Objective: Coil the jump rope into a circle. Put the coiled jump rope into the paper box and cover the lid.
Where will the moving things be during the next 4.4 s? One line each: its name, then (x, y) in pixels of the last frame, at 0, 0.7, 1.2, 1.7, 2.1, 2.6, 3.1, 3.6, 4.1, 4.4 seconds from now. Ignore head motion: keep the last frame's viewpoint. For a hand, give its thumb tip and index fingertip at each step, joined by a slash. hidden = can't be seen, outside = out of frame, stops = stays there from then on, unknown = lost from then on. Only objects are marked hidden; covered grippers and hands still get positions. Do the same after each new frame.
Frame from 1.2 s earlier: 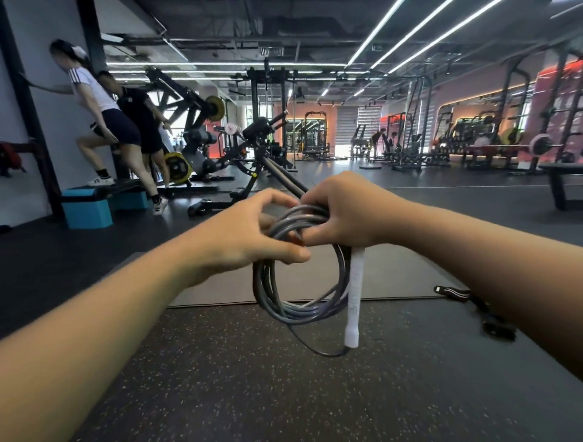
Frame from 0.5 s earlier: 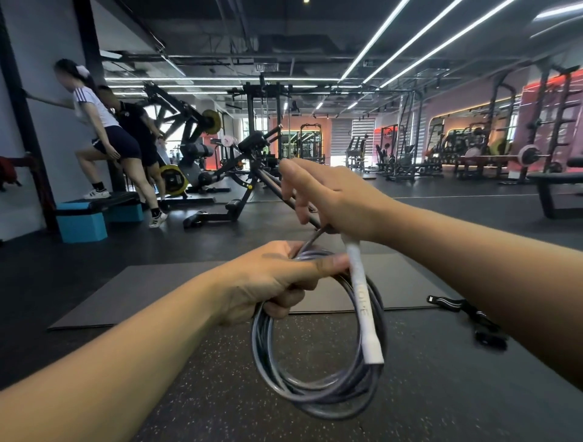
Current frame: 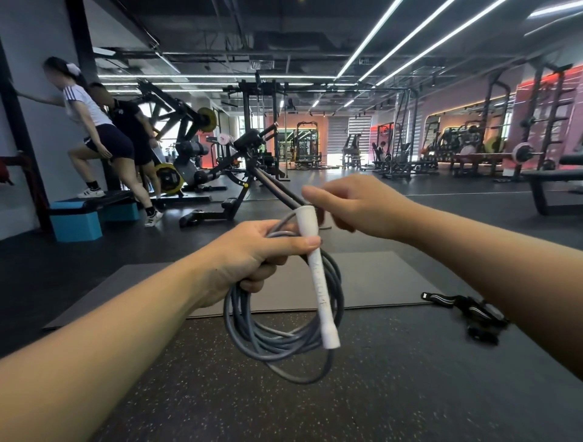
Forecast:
gray jump rope with white handle: (284, 296) (294, 289) (212, 267) hidden hidden outside outside hidden hidden hidden
left hand: (319, 246)/(311, 254) (273, 222)/(267, 233) (186, 206)/(186, 223) outside unknown
right hand: (305, 188)/(323, 221) (306, 263)/(300, 247) (234, 230)/(233, 215) outside outside outside outside outside outside outside

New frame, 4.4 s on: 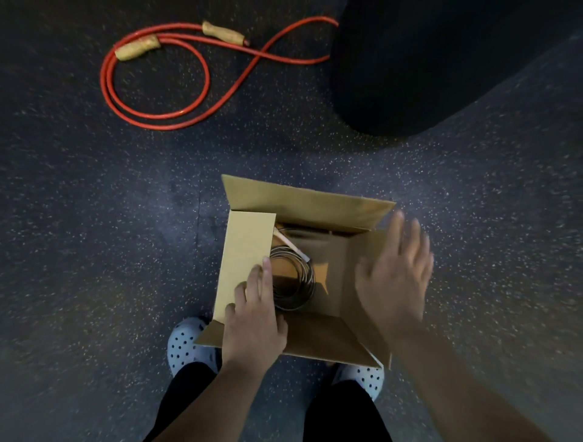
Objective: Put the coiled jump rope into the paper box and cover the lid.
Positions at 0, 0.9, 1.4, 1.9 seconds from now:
left hand: (284, 315)/(263, 258) (283, 332)/(283, 274) (293, 239)/(287, 198) (288, 260)/(286, 246)
right hand: (366, 259)/(402, 219) (299, 343)/(300, 298) (319, 281)/(321, 253) (322, 262)/(328, 242)

